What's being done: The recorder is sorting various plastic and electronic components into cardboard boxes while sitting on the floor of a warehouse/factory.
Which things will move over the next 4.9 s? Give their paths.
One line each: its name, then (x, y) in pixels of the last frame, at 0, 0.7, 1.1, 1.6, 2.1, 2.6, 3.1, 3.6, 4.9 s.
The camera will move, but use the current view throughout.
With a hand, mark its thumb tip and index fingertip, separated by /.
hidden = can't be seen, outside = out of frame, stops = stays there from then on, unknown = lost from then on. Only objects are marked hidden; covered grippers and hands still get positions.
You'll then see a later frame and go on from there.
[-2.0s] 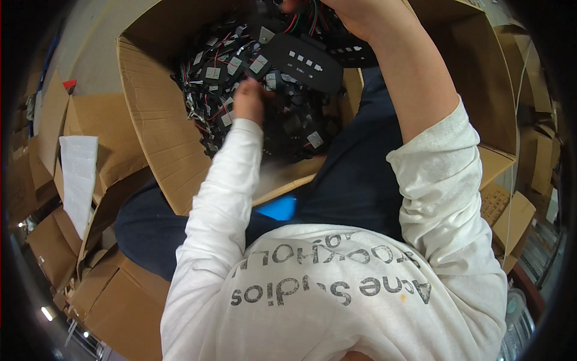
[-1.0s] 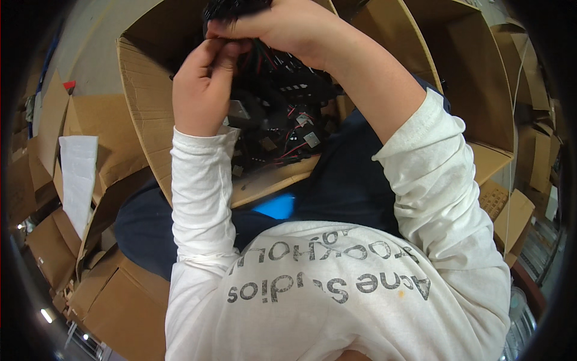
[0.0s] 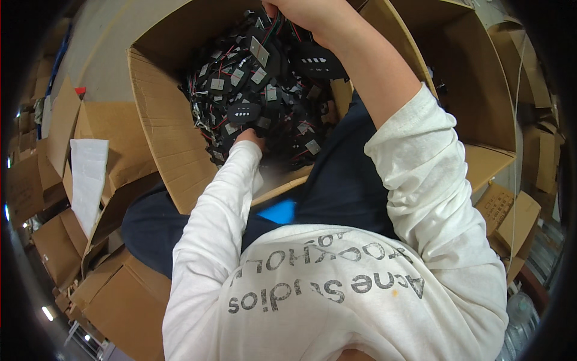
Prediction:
bundle of black wired switch panels: (293, 45) (219, 90) (177, 173) (197, 123) (201, 124) (205, 143) (205, 146) (206, 202) (181, 179)
black wired switch panel: (243, 114) (166, 146) hidden hidden hidden hidden hidden hidden hidden
left hand: (262, 138)/(255, 138) (173, 143)/(168, 138) (167, 191)/(156, 155) (116, 207)/(128, 191) (125, 214)/(137, 201) (203, 177)/(149, 124) (238, 167)/(177, 115) (216, 121)/(196, 103) (217, 151)/(219, 136)
right hand: outside (210, 101)/(201, 75) (172, 181)/(151, 160) (195, 125)/(188, 120) (195, 133)/(188, 126) (201, 154)/(186, 134) (194, 161)/(175, 145) (198, 174)/(174, 176) (188, 176)/(167, 171)

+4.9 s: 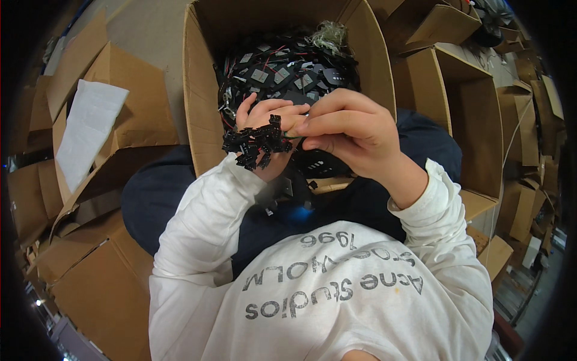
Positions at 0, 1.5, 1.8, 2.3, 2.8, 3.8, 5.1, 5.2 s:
bundle of black wired switch panels: (269, 149) (280, 146) (279, 148) (271, 147) (274, 155) (283, 161) (287, 155) (287, 154)
left hand: (302, 135)/(311, 121) (301, 143)/(311, 126) (301, 143)/(310, 127) (298, 142)/(306, 123) (296, 141)/(306, 125) (300, 155)/(304, 145) (298, 149)/(308, 128) (299, 148)/(307, 128)
right hand: (308, 146)/(300, 131) (310, 148)/(312, 134) (309, 156)/(307, 136) (307, 163)/(304, 156) (294, 164)/(301, 142) (301, 166)/(295, 145) stops

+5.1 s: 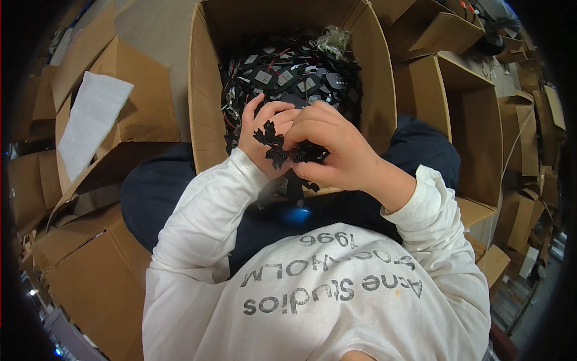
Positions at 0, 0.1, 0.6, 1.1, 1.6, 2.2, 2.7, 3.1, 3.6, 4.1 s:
bundle of black wired switch panels: (287, 153) (287, 153) (293, 147) (295, 148) (285, 146) (345, 111) (426, 40) (437, 59) (317, 134) (298, 122)
silver twist tie: hidden hidden hidden hidden hidden hidden hidden (293, 61) (262, 64) (282, 113)
left hand: (298, 148)/(309, 129) (299, 148)/(308, 128) (295, 136)/(301, 116) (293, 139)/(297, 118) (295, 145)/(301, 125) (307, 106)/(318, 96) (302, 60)/(299, 57) (295, 63)/(292, 67) (244, 73)/(250, 77) (254, 118)/(249, 114)
right hand: (301, 163)/(292, 146) (302, 164)/(296, 146) (290, 153)/(303, 139) (296, 157)/(287, 133) (329, 165)/(299, 95) (318, 97)/(313, 88) (445, 28)/(434, 27) (456, 42)/(446, 42) (323, 132)/(316, 114) (297, 134)/(279, 123)

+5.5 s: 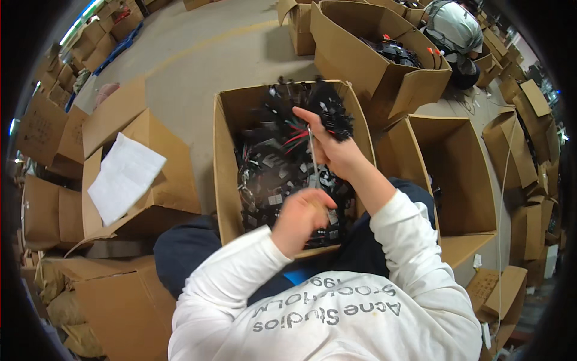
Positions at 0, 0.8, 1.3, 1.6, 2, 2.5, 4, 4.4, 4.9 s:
bundle of black wired switch panels: (302, 126) (302, 266) (296, 297) (296, 301) (290, 297) (297, 288) (302, 288) (300, 291) (308, 291)
silver twist tie: (313, 158) (290, 264) (297, 269) (294, 283) (286, 281) (300, 272) (301, 278) (303, 277) (309, 274)
left hand: (312, 196)/(322, 202) (278, 279)/(274, 274) (288, 291)/(283, 299) (295, 298)/(289, 298) (289, 286)/(286, 276) (297, 275)/(289, 267) (302, 297)/(299, 291) (298, 281)/(297, 278) (303, 278)/(303, 269)
right hand: (313, 139)/(302, 133) (319, 265)/(308, 243) (299, 273)/(310, 270) (309, 293)/(300, 288) (301, 294)/(296, 290) (309, 277)/(314, 276) (306, 291)/(303, 283) (308, 290)/(308, 284) (311, 284)/(318, 283)

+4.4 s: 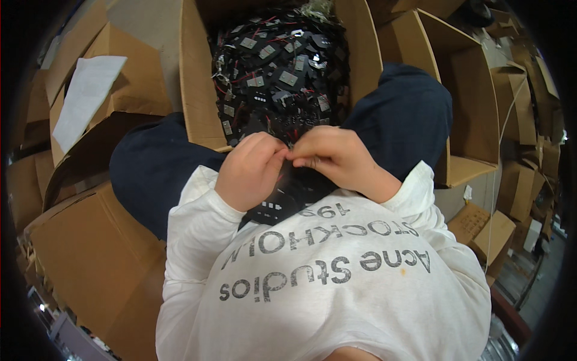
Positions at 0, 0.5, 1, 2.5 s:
left hand: (283, 156)/(282, 152) (290, 151)/(290, 137) (281, 164)/(289, 149) (273, 164)/(273, 152)
right hand: (297, 169)/(297, 160) (302, 160)/(312, 158) (314, 157)/(311, 150) unknown

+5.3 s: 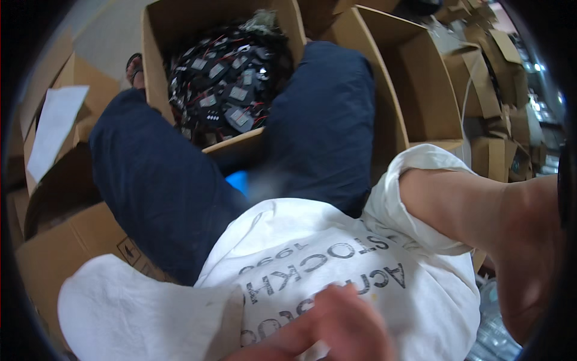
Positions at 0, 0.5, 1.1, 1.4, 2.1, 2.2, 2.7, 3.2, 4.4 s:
small bunch of black wired switch panels: hidden hidden hidden hidden (207, 2) outside outside outside outside
left hand: (345, 289)/(357, 279) (358, 189)/(373, 168) (226, 88)/(206, 92) (208, 97)/(198, 99) outside outside (223, 34)/(219, 14) (193, 53)/(195, 44) (221, 41)/(217, 34)

